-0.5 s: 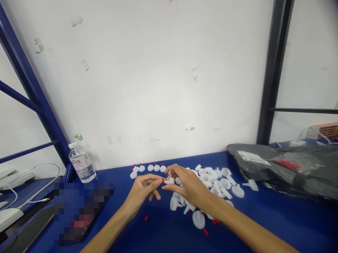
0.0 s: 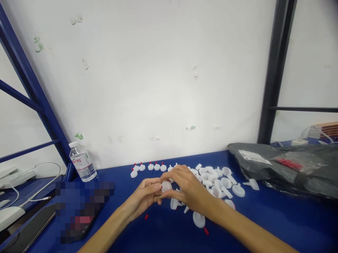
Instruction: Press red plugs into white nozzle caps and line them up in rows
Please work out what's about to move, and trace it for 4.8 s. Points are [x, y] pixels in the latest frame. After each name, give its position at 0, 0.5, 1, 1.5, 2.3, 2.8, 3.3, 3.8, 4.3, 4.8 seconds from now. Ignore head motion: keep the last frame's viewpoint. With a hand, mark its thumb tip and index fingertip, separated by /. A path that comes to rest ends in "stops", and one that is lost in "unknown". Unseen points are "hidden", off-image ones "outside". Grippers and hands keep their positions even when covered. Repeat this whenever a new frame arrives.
white nozzle cap: [166, 186] [158, 181] [142, 174] stops
white nozzle cap: [174, 204] [174, 204] [174, 204] [174, 204] [174, 204] [174, 200] [171, 197] [167, 190] [168, 195] [166, 196]
small red plug: [146, 216] [146, 216] [146, 216] [146, 216] [146, 216] [146, 216] [152, 199] [158, 184] [160, 189] [159, 189]
left hand: [163, 185]/[169, 186] [158, 176]/[163, 181] [145, 172]/[144, 174] [141, 174]/[145, 178] [153, 216]/[153, 208] [155, 205]/[152, 207] [154, 203]/[153, 200] [158, 185]/[158, 183] [162, 189]/[161, 188] [159, 189]/[161, 189]
right hand: [162, 197]/[162, 183] [162, 198]/[159, 177] [162, 193]/[161, 176] [164, 187]/[161, 180] [185, 168]/[199, 180] [169, 207]/[174, 192] [169, 205]/[171, 193] [172, 192]/[164, 190] [176, 191]/[165, 195] [177, 190]/[164, 195]

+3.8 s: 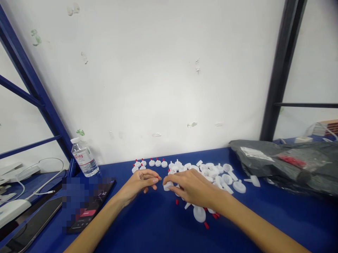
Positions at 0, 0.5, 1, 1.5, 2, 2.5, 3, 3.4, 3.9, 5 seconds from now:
white nozzle cap: [168, 186] [169, 190] [167, 191] [167, 192] [156, 173] [152, 177] [152, 177] [152, 177] [151, 169] [152, 169]
small red plug: [160, 179] [161, 184] [160, 184] [159, 197] [155, 185] [152, 177] [150, 172] [150, 169] [150, 165] [151, 165]
left hand: [159, 180]/[159, 178] [163, 184]/[162, 183] [160, 184]/[162, 184] [158, 203]/[171, 192] [155, 173]/[158, 174] [156, 173]/[156, 178] [155, 172]/[152, 172] [150, 171]/[149, 183] [154, 175]/[158, 178] [167, 179]/[168, 178]
right hand: [173, 187]/[165, 186] [176, 186]/[166, 190] [178, 186]/[165, 190] [178, 186]/[166, 189] [177, 182]/[161, 179] [171, 179]/[164, 177] [170, 180]/[164, 179] [172, 176]/[166, 175] [175, 169]/[170, 167] [185, 179]/[175, 178]

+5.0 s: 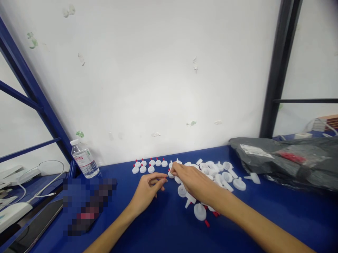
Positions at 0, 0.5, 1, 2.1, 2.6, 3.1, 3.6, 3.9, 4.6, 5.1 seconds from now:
white nozzle cap: [178, 179] [176, 182] [176, 187] [166, 177] [159, 176] [160, 178] [158, 179] [159, 179] [159, 172] hidden
small red plug: [166, 181] [170, 181] [173, 188] hidden hidden hidden hidden hidden hidden hidden
left hand: [167, 179]/[168, 177] [170, 182]/[172, 180] [173, 188]/[175, 186] [169, 184]/[170, 178] [162, 174]/[160, 176] [161, 174]/[160, 178] [155, 170]/[155, 176] [158, 179]/[160, 184] [158, 181]/[163, 174] [159, 176]/[168, 171]
right hand: [185, 178]/[175, 177] [181, 180]/[167, 172] [178, 180]/[166, 174] [177, 163]/[172, 162] [177, 164]/[173, 166] [175, 166]/[175, 172] [174, 168]/[176, 176] stops

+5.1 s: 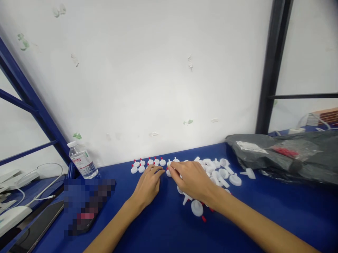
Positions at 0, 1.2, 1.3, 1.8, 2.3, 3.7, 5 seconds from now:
white nozzle cap: hidden hidden hidden [172, 168] [170, 166] [172, 168] [168, 174]
left hand: [157, 175]/[166, 170] [169, 167]/[170, 166] [168, 170]/[170, 170] [167, 163]/[169, 165] [165, 173]/[168, 170] [166, 165]/[166, 162] [170, 174]/[176, 171]
right hand: [171, 168]/[175, 176] [178, 158]/[181, 167] [178, 159]/[181, 167] [171, 170]/[169, 163] [175, 165]/[172, 158] [175, 172]/[170, 163] [170, 176]/[165, 171]

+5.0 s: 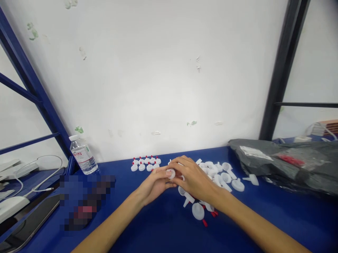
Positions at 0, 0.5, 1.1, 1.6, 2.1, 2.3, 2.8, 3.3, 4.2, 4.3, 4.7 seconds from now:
white nozzle cap: [171, 174] [172, 175] [152, 163] [153, 165] hidden hidden hidden hidden hidden hidden hidden
white nozzle cap: hidden hidden [174, 169] [173, 170] [173, 169] [171, 169] [162, 172] [162, 169] [159, 164] stops
small red plug: hidden hidden [172, 164] [171, 165] [171, 165] [167, 168] [161, 167] [160, 164] [158, 160] stops
small red plug: hidden hidden hidden hidden hidden hidden hidden hidden [168, 177] [166, 177] [160, 172]
left hand: [173, 174]/[179, 171] [175, 175]/[182, 174] [154, 164]/[158, 159] [150, 165]/[156, 161] [174, 172]/[173, 162] [172, 169]/[171, 164] [162, 167]/[159, 157] [166, 178]/[169, 175] [153, 172]/[155, 173] [151, 170]/[154, 170] [152, 170]/[153, 167]
right hand: [172, 176]/[167, 171] [172, 178]/[168, 172] [174, 171]/[171, 164] [174, 173]/[171, 164] [177, 172]/[170, 155] [175, 174]/[169, 157] [176, 171]/[169, 160] [176, 169]/[168, 159] [174, 177]/[166, 173] [174, 179]/[167, 176] [174, 177]/[173, 182]

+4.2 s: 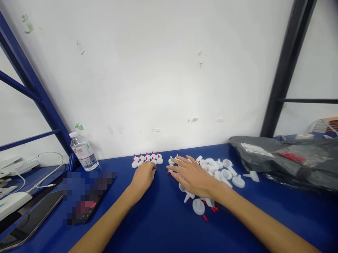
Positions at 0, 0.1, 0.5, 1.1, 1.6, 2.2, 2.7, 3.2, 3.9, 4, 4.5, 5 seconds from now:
white nozzle cap: hidden hidden [172, 177] [172, 177] [171, 173] [172, 172] [173, 170] [160, 160] [135, 163] [135, 164] [133, 170] [133, 171]
small red plug: hidden hidden hidden hidden [168, 163] [170, 163] [171, 164] [158, 153] [142, 160] [140, 161] [130, 166] hidden
small red plug: [168, 174] [167, 173] [161, 168] stops
left hand: [153, 169]/[156, 169] [151, 167]/[154, 166] [152, 167]/[153, 163] [155, 166]/[158, 167] [168, 161]/[170, 161] [170, 163]/[171, 164] [173, 168]/[173, 162] [166, 160]/[162, 153] [140, 164]/[137, 157] [138, 167]/[137, 159] [133, 176]/[133, 164] [133, 165]/[131, 167]
right hand: [175, 174]/[167, 169] [175, 175]/[168, 172] [174, 173]/[173, 178] [174, 175]/[174, 177] [176, 171]/[174, 174] [176, 169]/[176, 173] [177, 167]/[177, 173] [174, 169]/[171, 162] [179, 165]/[170, 165] stops

